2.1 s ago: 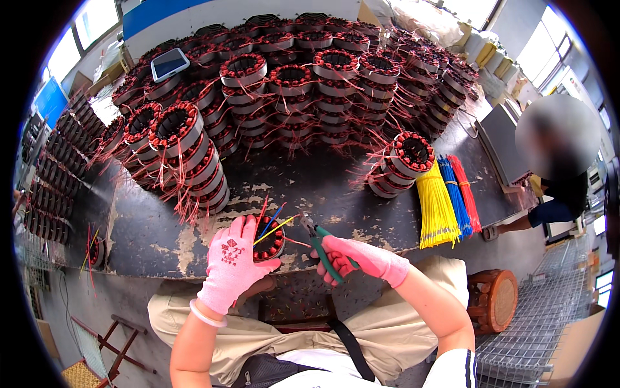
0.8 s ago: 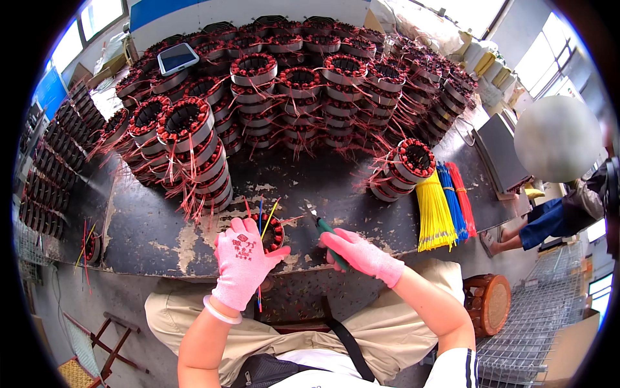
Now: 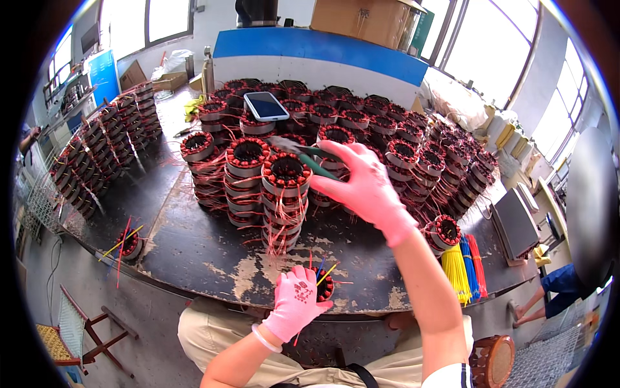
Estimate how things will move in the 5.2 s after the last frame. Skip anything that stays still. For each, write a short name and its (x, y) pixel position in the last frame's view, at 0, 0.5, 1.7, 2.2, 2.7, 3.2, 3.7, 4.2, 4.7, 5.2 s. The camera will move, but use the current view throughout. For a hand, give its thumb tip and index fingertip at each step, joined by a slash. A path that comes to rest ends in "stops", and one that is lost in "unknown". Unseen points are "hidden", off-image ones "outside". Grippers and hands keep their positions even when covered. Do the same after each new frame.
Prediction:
green-handled cutting pliers: (310, 157) (281, 160) stops
stator with red, blue and yellow leads: (317, 285) (309, 290) (124, 235) (129, 238) stops
stator with red copper windings: (445, 231) (445, 231) (445, 231) (445, 231) (445, 231) (444, 231) (364, 279) (357, 283) (349, 291) (358, 297)
left hand: (330, 305)/(304, 279) (317, 312)/(296, 280) (133, 245)/(115, 220) (140, 255)/(119, 221) (139, 242)/(120, 210) (281, 314)/(290, 295) (362, 302)/(369, 273) (352, 303)/(364, 291) (343, 314)/(347, 298) (352, 322)/(361, 303)
right hand: (317, 185)/(331, 145) (365, 256)/(363, 242) (348, 292)/(347, 266) (349, 292)/(348, 266) (378, 281)/(377, 263) (430, 254)/(439, 241) (352, 294)/(357, 281) (458, 300)/(461, 310) (459, 305)/(457, 314) (431, 339)/(432, 347)

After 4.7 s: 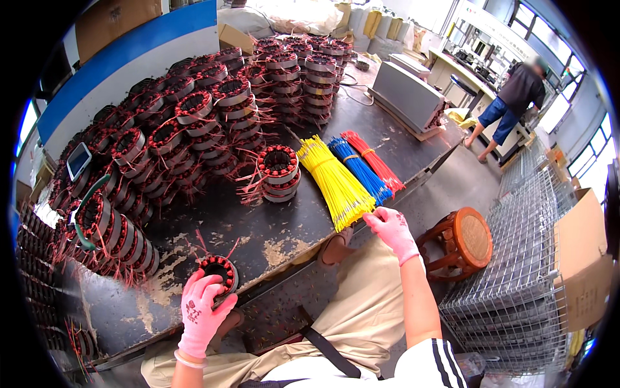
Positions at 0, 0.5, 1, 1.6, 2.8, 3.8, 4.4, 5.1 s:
stator with red copper windings: (217, 276) (208, 286) (206, 292) (206, 292) (206, 292) hidden hidden hidden
yellow lead wire: hidden (268, 230) (197, 287) (201, 284) (198, 295) stops
left hand: (232, 299)/(220, 284) (228, 310)/(215, 290) (212, 274)/(212, 262) (219, 272)/(221, 254) (233, 279)/(230, 271) (236, 280)/(235, 274) stops
right hand: (365, 215)/(373, 223) (327, 286)/(335, 293) (244, 277)/(246, 270) (228, 266)/(236, 272) (247, 268)/(242, 263) (249, 278)/(240, 262) (251, 276)/(249, 269) (254, 278)/(245, 268)

